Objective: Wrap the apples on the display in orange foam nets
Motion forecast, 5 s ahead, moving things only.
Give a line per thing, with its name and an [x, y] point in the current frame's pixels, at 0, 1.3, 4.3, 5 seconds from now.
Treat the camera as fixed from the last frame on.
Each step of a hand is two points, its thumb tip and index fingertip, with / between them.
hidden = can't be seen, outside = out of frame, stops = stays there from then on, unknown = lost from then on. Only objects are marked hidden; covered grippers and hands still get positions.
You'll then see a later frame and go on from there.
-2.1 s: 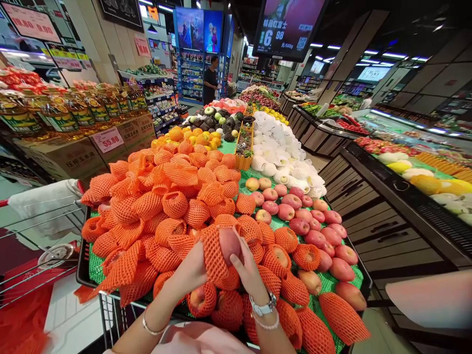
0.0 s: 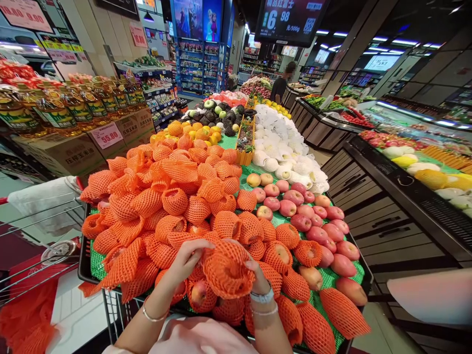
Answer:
red apple: [229, 267] [222, 258] [208, 259] [216, 256]
orange foam net: [229, 268] [225, 237] [208, 259] [216, 258]
left hand: [204, 247]/[213, 249] [213, 269]/[211, 239] [199, 260]/[194, 241] [197, 262]/[205, 259]
right hand: [242, 261]/[227, 251] [245, 246]/[213, 256] [229, 260]/[217, 242] [227, 273]/[212, 260]

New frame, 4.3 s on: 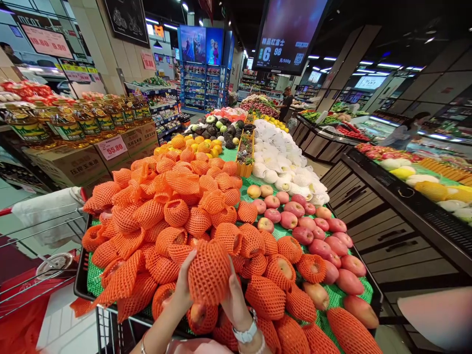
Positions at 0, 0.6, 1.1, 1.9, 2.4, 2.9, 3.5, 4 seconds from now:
red apple: [209, 272] [217, 269] [224, 262] hidden hidden [249, 194] stops
orange foam net: [209, 272] [217, 271] [224, 264] hidden hidden [249, 194] stops
orange foam net: [122, 279] [122, 279] [122, 279] [122, 279] [126, 277] [124, 280] [211, 271] [231, 287]
left hand: [201, 273]/[195, 253] [198, 275]/[207, 272] unknown
right hand: [231, 273]/[218, 255] [229, 287]/[214, 273] [238, 278]/[223, 269] unknown

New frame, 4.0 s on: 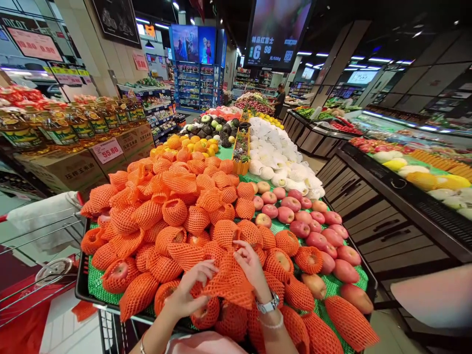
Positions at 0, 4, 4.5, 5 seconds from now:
orange foam net: [230, 280] hidden [215, 248] [225, 253]
red apple: [286, 214] [290, 203] hidden hidden
right hand: [233, 251]/[232, 244] [288, 198]/[300, 197] unknown

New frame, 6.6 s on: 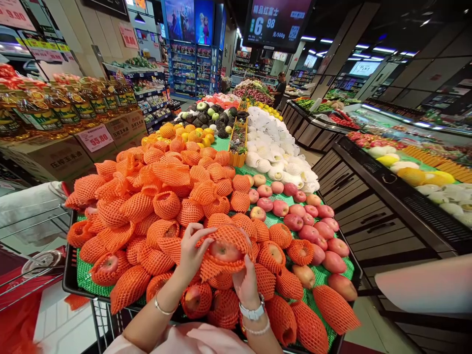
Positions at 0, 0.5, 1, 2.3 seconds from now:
orange foam net: [223, 246] [222, 263] stops
red apple: [225, 247] [224, 255] [226, 256] [220, 257]
left hand: [211, 235]/[216, 229] [211, 224]/[209, 233] [211, 231]/[210, 237] [200, 269]/[213, 234]
right hand: [244, 252]/[242, 235] [241, 262]/[238, 241] [250, 257]/[239, 250] [243, 254]/[232, 251]

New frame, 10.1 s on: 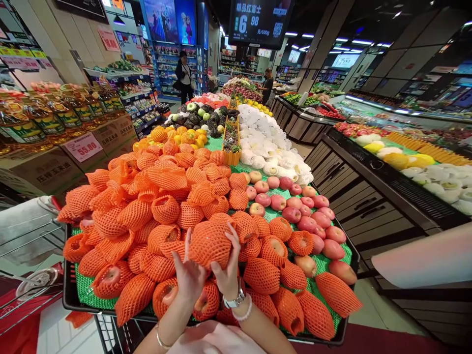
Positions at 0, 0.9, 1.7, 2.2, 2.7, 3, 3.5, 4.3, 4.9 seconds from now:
orange foam net: [211, 243] [211, 248] [261, 235] [268, 219] [273, 207] stops
red apple: [211, 243] [211, 248] [259, 234] [267, 218] [273, 207] stops
orange foam net: [201, 193] [201, 193] [201, 193] [201, 193] [201, 193] [201, 193] [203, 199] [230, 248] [239, 249]
right hand: [211, 261]/[223, 234] [229, 259]/[231, 234] [276, 239]/[266, 227] unknown

